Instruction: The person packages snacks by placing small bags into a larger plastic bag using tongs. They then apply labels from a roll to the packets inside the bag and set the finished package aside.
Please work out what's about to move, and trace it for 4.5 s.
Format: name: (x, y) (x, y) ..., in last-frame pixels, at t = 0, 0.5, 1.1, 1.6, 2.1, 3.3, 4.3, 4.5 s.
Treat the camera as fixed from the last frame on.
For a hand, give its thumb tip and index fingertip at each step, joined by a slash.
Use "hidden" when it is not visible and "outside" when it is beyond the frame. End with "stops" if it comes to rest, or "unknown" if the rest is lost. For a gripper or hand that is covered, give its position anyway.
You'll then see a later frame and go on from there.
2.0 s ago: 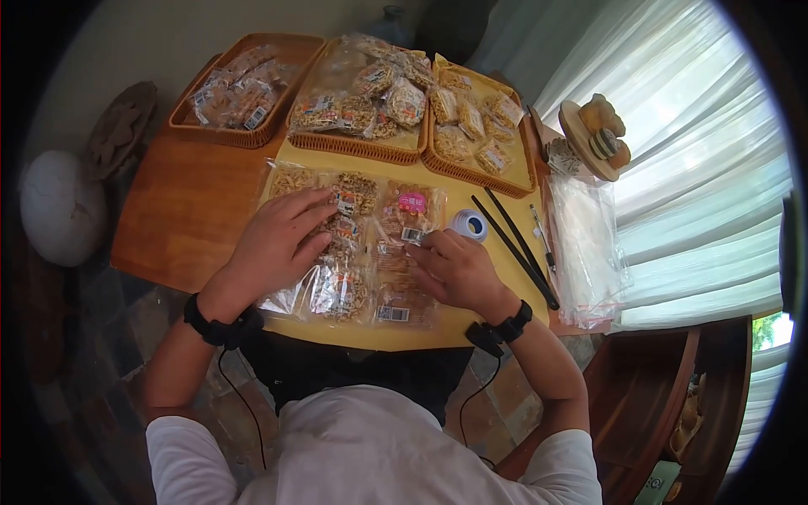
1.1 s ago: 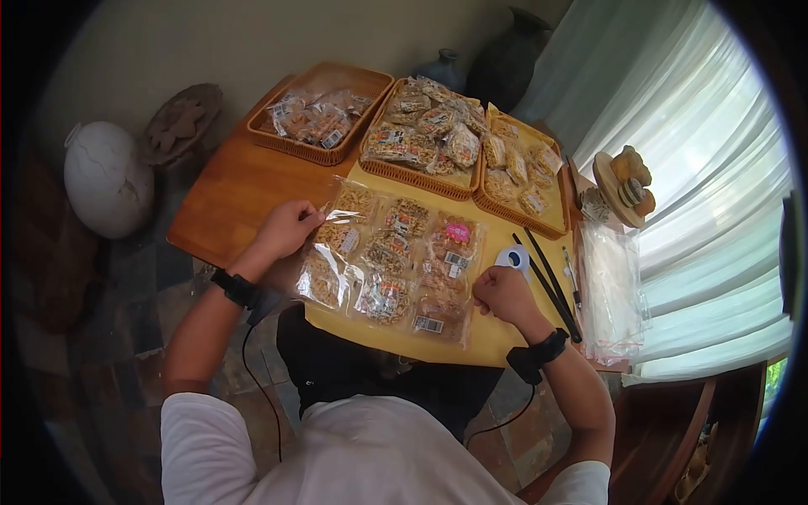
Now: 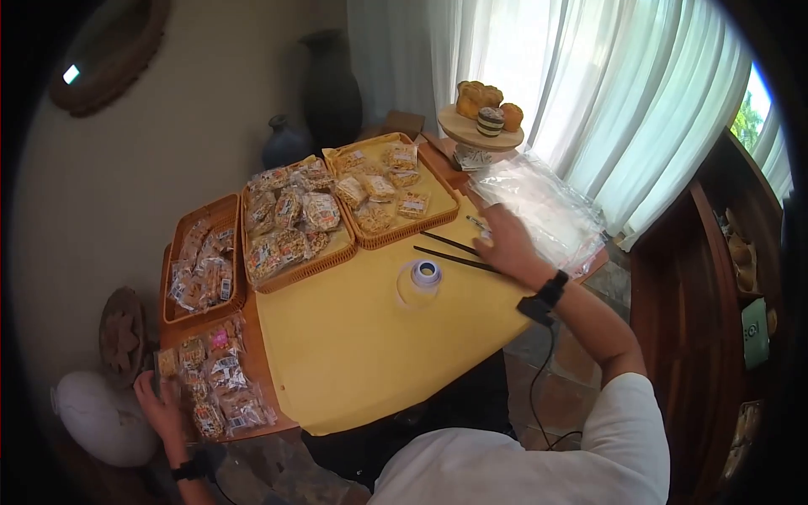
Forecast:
white label roll: (425, 274) (427, 273) (487, 218) (478, 223) stops
large clear plastic bag: (545, 212) (540, 212) (547, 204) (426, 229) (363, 324) (356, 331) (343, 327) (328, 330)
black tongs: (457, 251) (457, 251) (457, 251) (457, 251) (457, 251) (457, 251) (483, 245) (496, 217)
left hand: (158, 382)/(149, 375) (415, 269)/(404, 250) (476, 215)/(464, 215) (431, 384)/(430, 366) (379, 410)/(363, 359) (338, 362)/(311, 322) (427, 332)/(423, 322) (414, 329)/(404, 321)
right hand: (476, 241)/(482, 216) (558, 229)/(560, 231) (588, 204)/(588, 200) (483, 305)/(474, 284) (442, 353)/(427, 333) (414, 301)/(418, 306) (511, 262)/(519, 264) (508, 220)/(518, 230)

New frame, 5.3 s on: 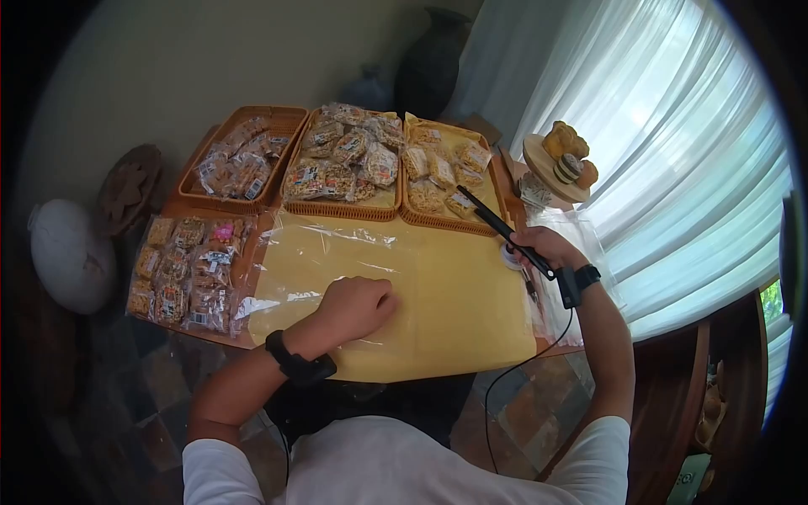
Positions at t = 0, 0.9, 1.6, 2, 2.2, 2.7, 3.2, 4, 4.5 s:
large clear plastic bag: (335, 275) (336, 284) (352, 283) (341, 285) (342, 293) (371, 280) (384, 279) stops
black tongs: (505, 231) (466, 331) (396, 328) (403, 319) (398, 323) (429, 316) (427, 304) (398, 289) (408, 301)
small golden snack packet: (462, 202) (402, 304) (312, 316) (297, 324) (295, 329) (331, 312) (324, 318) stops
left hand: (397, 302)/(377, 306) (402, 296)/(390, 301) (326, 353)/(302, 279) (306, 356)/(294, 288) (297, 360)/(297, 291) (351, 347)/(352, 285) (321, 278)/(326, 242) unknown
right hand: (510, 233)/(510, 247) (478, 340)/(484, 351) (419, 332)/(426, 343) (416, 328)/(422, 337) (418, 329)/(424, 338) (459, 323)/(459, 328) (464, 314)/(457, 295) (429, 302)/(423, 283) (447, 310)/(441, 294)

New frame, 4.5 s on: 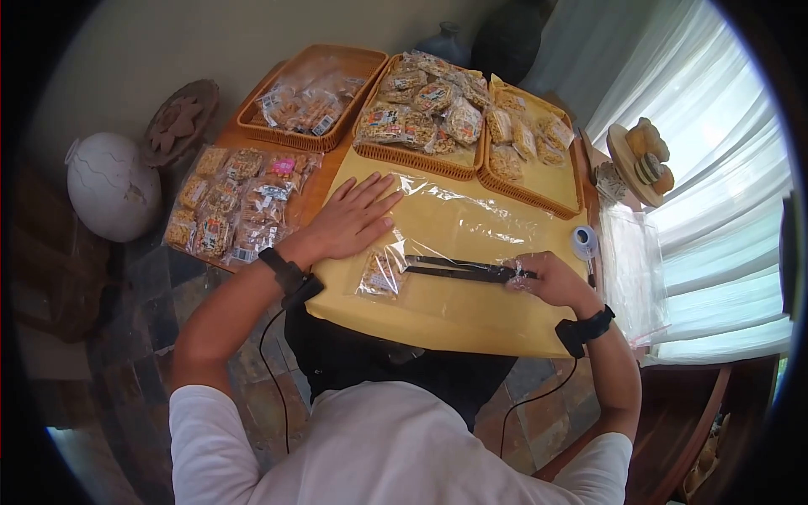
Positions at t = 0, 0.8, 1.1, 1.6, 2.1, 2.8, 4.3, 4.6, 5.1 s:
black tongs: (470, 269) (560, 200) (555, 194) (591, 326) (580, 342) (530, 279) (474, 242) (489, 252) (614, 237)
small golden snack packet: (524, 139) (524, 139) (527, 137) (573, 254) (556, 278) (417, 235) stops
left hand: (387, 222)/(398, 192) (377, 305)/(390, 245) (375, 307)/(387, 246) (379, 303)/(382, 237) (381, 297)/(382, 235) (381, 299)/(384, 234) (387, 305)/(391, 234) (384, 309)/(395, 241) (395, 303)/(406, 239)
right hand: (511, 287)/(508, 269) (572, 200)/(557, 220) (558, 196)/(552, 209) (596, 346)/(591, 357) (587, 362)/(584, 373) (551, 299)/(551, 306) (508, 277)/(506, 263) (524, 289)/(519, 281) (621, 243)/(609, 259)

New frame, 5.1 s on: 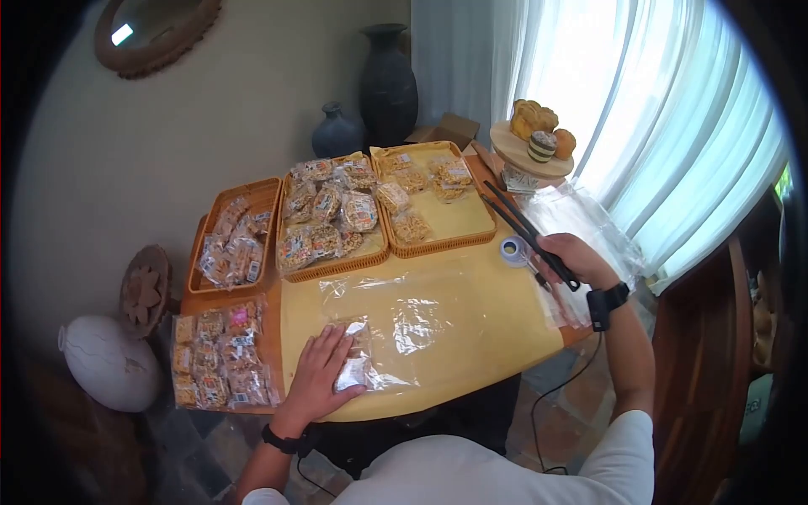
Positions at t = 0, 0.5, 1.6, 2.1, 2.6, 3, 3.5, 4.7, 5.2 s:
black tongs: (530, 236) (493, 210) (502, 243) (494, 237) (480, 226) (455, 217) (445, 217) (549, 338) (461, 306)
small golden snack packet: (393, 197) (393, 197) (393, 197) (393, 197) (393, 197) (393, 197) (396, 195) (504, 304) (406, 294)
small golden snack packet: (449, 188) (449, 188) (455, 212) (448, 214) stops
right hand: (539, 236)/(537, 257) (493, 206)/(495, 224) (510, 253)/(517, 261) (505, 252)/(512, 258) (490, 226)/(500, 241) (459, 214)/(461, 231) (449, 216)/(453, 233) (564, 354)/(565, 363) (479, 313)/(489, 321)

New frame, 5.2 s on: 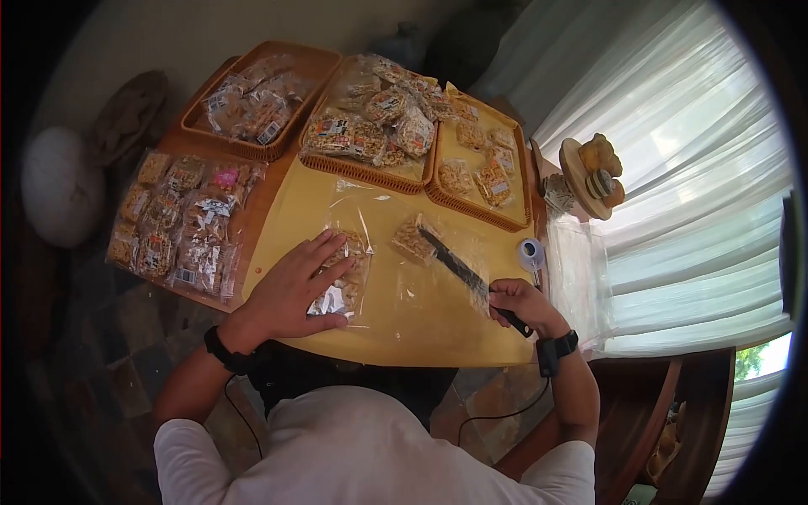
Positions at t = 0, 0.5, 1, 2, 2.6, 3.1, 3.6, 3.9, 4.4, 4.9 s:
large clear plastic bag: (407, 265) (414, 272) (401, 267) (405, 271) (403, 272) (403, 275) (385, 270) (386, 265) (388, 269) (397, 270)
black tongs: (472, 280) (474, 287) (445, 259) (438, 262) (444, 266) (545, 234) (481, 150) (486, 165) (443, 133) (519, 223)
small golden snack packet: (418, 239) (401, 238) (371, 216) (365, 211) (365, 207) (355, 209) stops
mixed-grain snack packet with orange label: hidden hidden hidden hidden hidden (382, 105) (382, 105) (382, 105) (376, 106) (457, 149)
mixed-grain snack packet with orange label: (414, 133) (414, 133) (414, 133) (414, 133) (414, 133) (414, 133) (414, 133) (414, 133) (414, 133) (454, 174)
left hand: (345, 323)/(351, 258) (347, 323)/(354, 257) (348, 325)/(355, 259) (367, 263)/(378, 216) (380, 276)/(389, 222) (351, 268)/(358, 208) (301, 310)/(287, 251) (306, 313)/(296, 260) (306, 314)/(294, 258) (316, 328)/(308, 261)
right hand: (487, 296)/(491, 307) (494, 313)/(497, 318) (472, 285)/(477, 293) (463, 291)/(468, 290) (466, 296)/(473, 299) (560, 256)/(561, 264) (500, 162)/(504, 175) (509, 179)/(513, 193) (450, 138)/(461, 153) (532, 241)/(530, 255)

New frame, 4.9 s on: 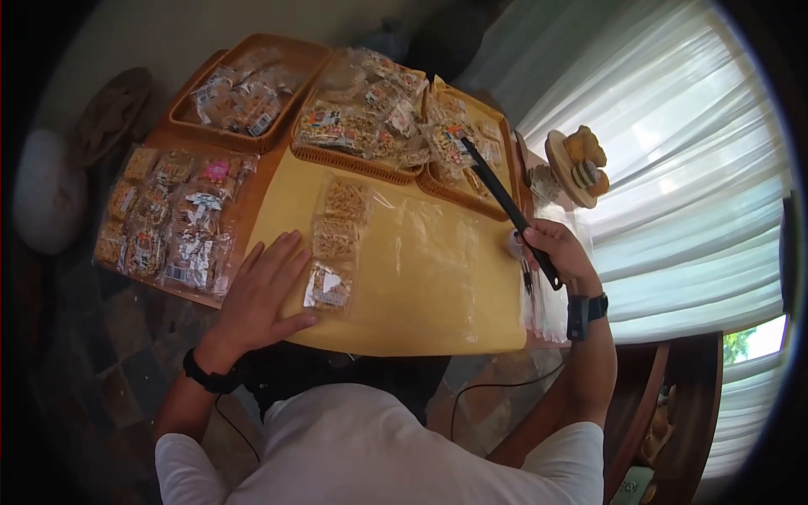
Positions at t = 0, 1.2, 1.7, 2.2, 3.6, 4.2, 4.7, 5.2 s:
large clear plastic bag: (395, 259) (411, 270) (407, 259) (407, 260) (400, 262) (399, 259) (402, 263) hidden
black tongs: (511, 211) (522, 346) (486, 339) (465, 322) (513, 256) (472, 236) (484, 234) (524, 342)
mixed-grain snack packet with orange label: (452, 139) (447, 299) (428, 301) (403, 293) (385, 302) stops
mixed-grain snack packet with orange label: (447, 164) (438, 163) (438, 163) (438, 163) (438, 163) (438, 163) (454, 160) (508, 272)
left hand: (315, 320)/(304, 252) (338, 327)/(339, 258) stops
right hand: (525, 228)/(523, 241) (538, 372)/(537, 377) (511, 364)/(510, 361) (496, 346)/(497, 347) (534, 273)/(521, 290) (481, 235)/(469, 254) (487, 244)/(484, 258) (531, 360)/(526, 369)

